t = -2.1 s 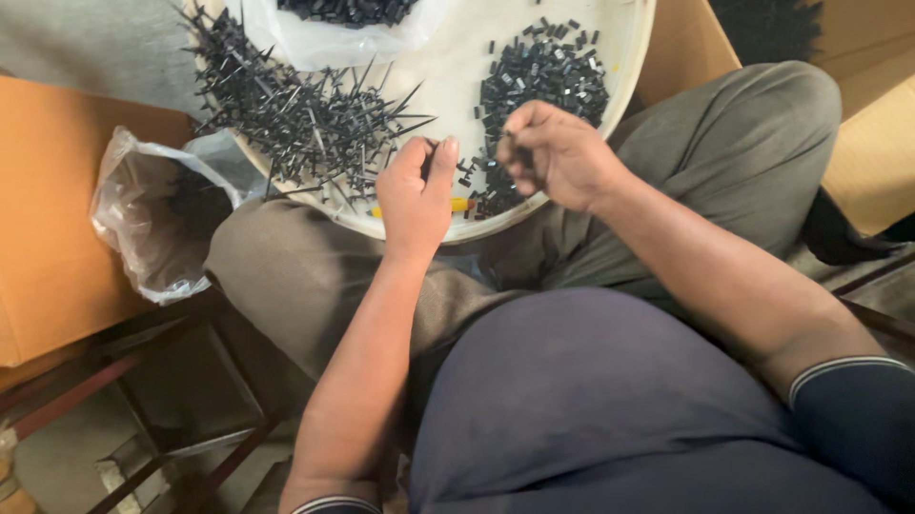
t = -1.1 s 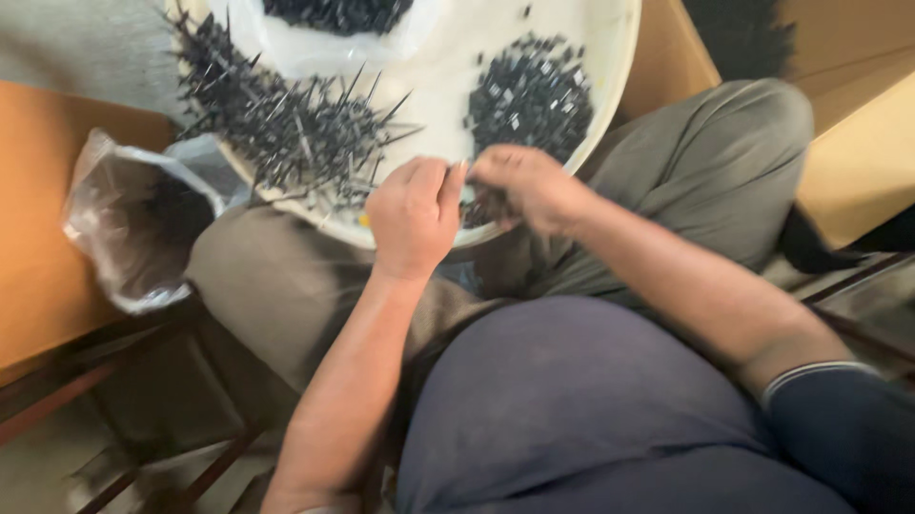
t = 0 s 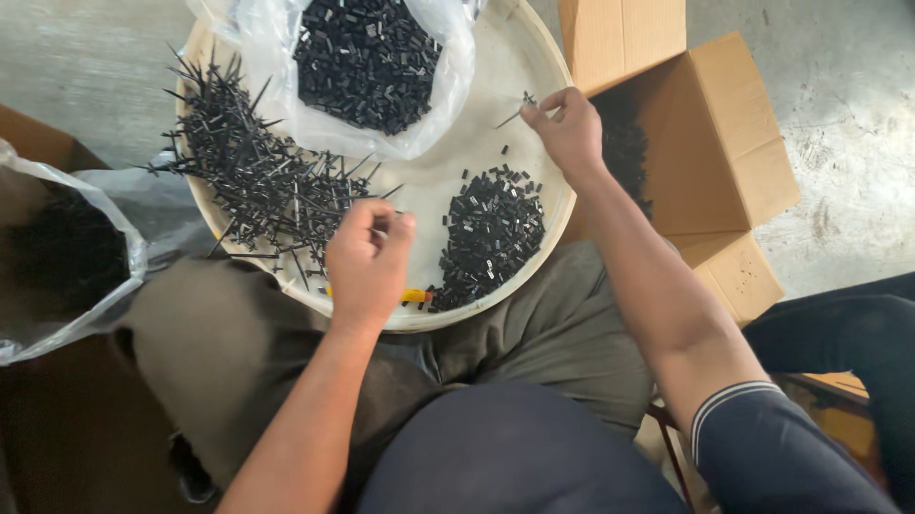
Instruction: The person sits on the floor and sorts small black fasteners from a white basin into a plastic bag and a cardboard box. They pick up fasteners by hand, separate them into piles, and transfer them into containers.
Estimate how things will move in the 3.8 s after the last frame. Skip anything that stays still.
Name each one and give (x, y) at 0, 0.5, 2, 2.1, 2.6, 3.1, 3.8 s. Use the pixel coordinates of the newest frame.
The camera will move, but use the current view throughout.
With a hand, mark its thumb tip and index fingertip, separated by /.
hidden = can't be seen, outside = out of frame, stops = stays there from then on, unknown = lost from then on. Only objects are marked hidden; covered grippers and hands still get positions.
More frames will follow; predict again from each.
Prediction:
single black spiked fastener: (518, 111) (479, 230) (429, 247) (433, 246) (474, 244) (489, 249) hidden
left hand: (409, 219)/(396, 216) (480, 244)/(466, 227) (427, 229)/(429, 252) (429, 226)/(428, 250) (471, 238)/(449, 254) (478, 244)/(461, 253) (433, 221)/(421, 232)
right hand: (530, 112)/(547, 114) (486, 227)/(492, 236) (467, 265)/(481, 263) (479, 247)/(487, 250) (474, 251)/(472, 246) (484, 247)/(479, 255) (540, 212)/(542, 213)

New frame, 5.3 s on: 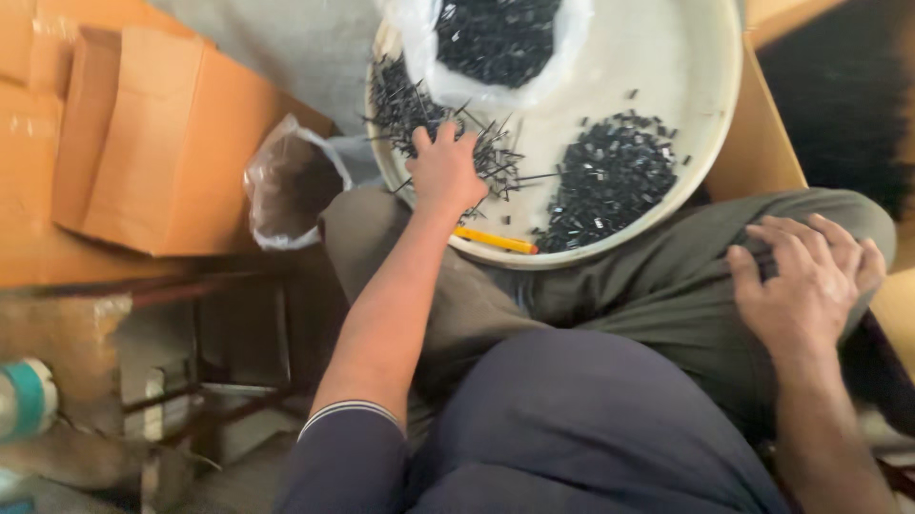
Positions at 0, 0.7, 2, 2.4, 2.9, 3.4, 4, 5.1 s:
bunch of black spiked fasteners: (455, 143) (387, 119) hidden hidden hidden hidden hidden hidden
left hand: (477, 192)/(473, 144) (454, 135)/(414, 86) (448, 241)/(450, 236) (459, 217)/(470, 197) (468, 198)/(465, 187) (448, 223)/(448, 218) (279, 211)/(255, 211) (431, 261)/(432, 262)
right hand: (745, 263)/(760, 255) (828, 264)/(833, 255) (873, 223)/(884, 216) (870, 231)/(884, 224) (856, 250)/(882, 246) (863, 242)/(885, 236) (828, 251)/(848, 251) (793, 230)/(815, 227)

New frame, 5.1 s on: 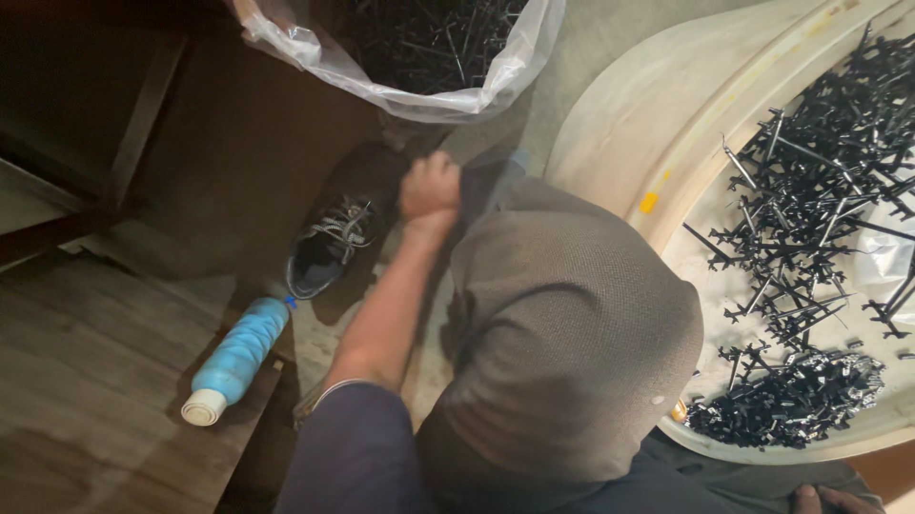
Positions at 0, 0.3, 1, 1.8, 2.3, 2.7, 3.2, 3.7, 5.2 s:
bunch of black spiked fasteners: (829, 164) (829, 164) (829, 164) (841, 103) (819, 100) (816, 88) (774, 108) (767, 65) outside
left hand: (455, 171)/(453, 170) (449, 154)/(449, 152) (404, 78)/(388, 58) (772, 182)/outside (772, 182)/(864, 63) (777, 174)/(896, 1) (759, 182)/(815, 62) (765, 134)/(782, 43) outside
right hand: (807, 461)/(823, 474) (806, 460)/(823, 473) (806, 450)/(822, 460) (766, 424)/(773, 432) (771, 432)/(776, 436) (701, 477)/(763, 485) (643, 458)/(696, 471) (678, 472)/(724, 478) unknown

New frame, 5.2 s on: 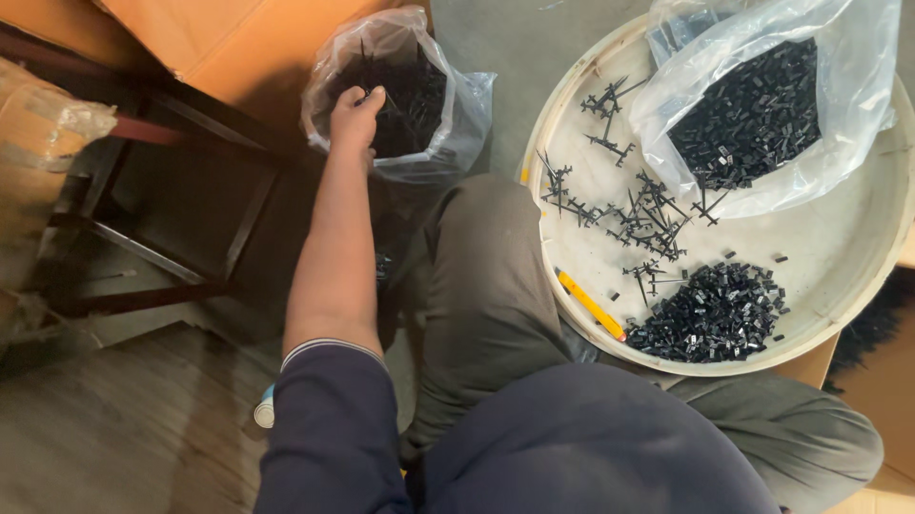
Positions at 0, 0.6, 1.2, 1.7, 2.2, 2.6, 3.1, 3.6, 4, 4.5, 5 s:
bunch of black spiked fasteners: (643, 217) (643, 217) (643, 217) (615, 188) (613, 195) (626, 196) (602, 193) (604, 188) (614, 196) (617, 186) (608, 184)
left hand: (384, 87)/(364, 85) (583, 139)/(593, 73) (591, 184)/(602, 115) (557, 211)/(606, 142) (550, 233)/(611, 158) (541, 227)/(600, 147) (566, 197)/(606, 154) (543, 217)/(598, 146) (576, 201)/(616, 162) (603, 228)/(646, 154) (594, 205)/(634, 164)

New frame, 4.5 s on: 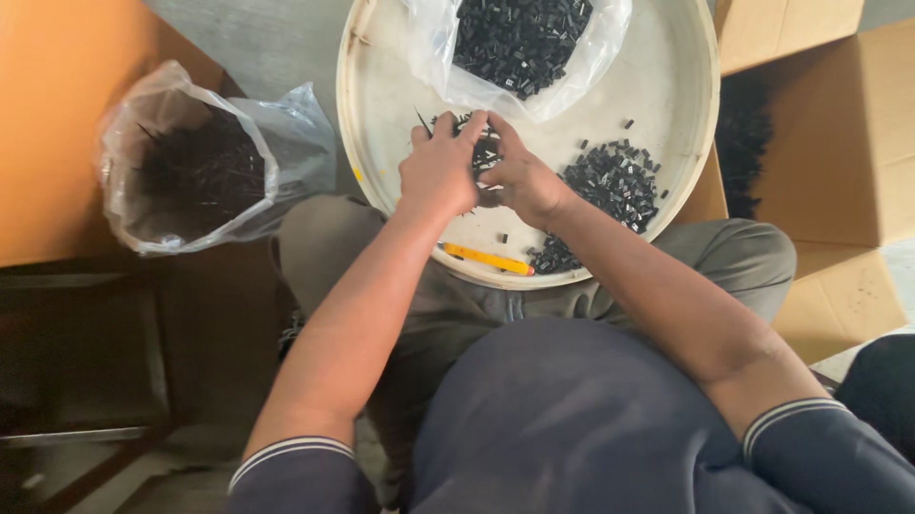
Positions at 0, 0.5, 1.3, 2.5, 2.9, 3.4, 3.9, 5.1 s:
bunch of black spiked fasteners: (479, 147) (488, 151) (193, 83) hidden hidden hidden hidden hidden
small bunch of black spiked fasteners: hidden hidden (498, 185) (498, 185) (504, 168) (376, 102) (217, 135) hidden
left hand: (484, 192)/(482, 108) (466, 175)/(479, 121) (270, 103)/(210, 51) (471, 200)/(523, 152) (496, 190)/(526, 174) (400, 135)/(393, 77) (242, 133)/(203, 107) (490, 256)/(498, 250)
right hand: (488, 174)/(484, 113) (530, 136)/(523, 115) (722, 272)/(725, 262) (716, 288)/(723, 278) (703, 284)/(713, 275) unknown

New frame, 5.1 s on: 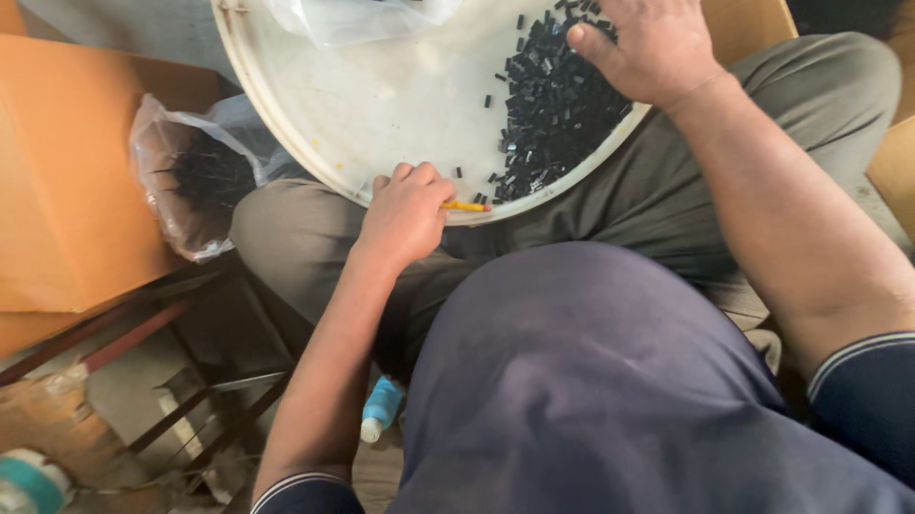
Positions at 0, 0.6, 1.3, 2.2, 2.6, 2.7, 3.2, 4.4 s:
yellow utility knife: (448, 206) (414, 199) (378, 191) stops
handful of small black caps: (560, 103) (557, 101) (545, 112) (532, 109) (502, 111) (479, 94) hidden hidden
left hand: (442, 212)/(449, 202) (418, 191)/(413, 191) (537, 189)/(495, 129) (533, 139)/(523, 84) (508, 131)/(505, 92) (490, 111)/(487, 71) (414, 101)/(391, 57) (482, 128)/(448, 68)
right hand: (582, 39)/(595, 2) (580, 36)/(588, 12) (544, 95)/(564, 29) (554, 128)/(544, 74) (527, 129)/(522, 94) (505, 112)/(500, 77) (488, 18)/outside (513, 110)/(524, 32)

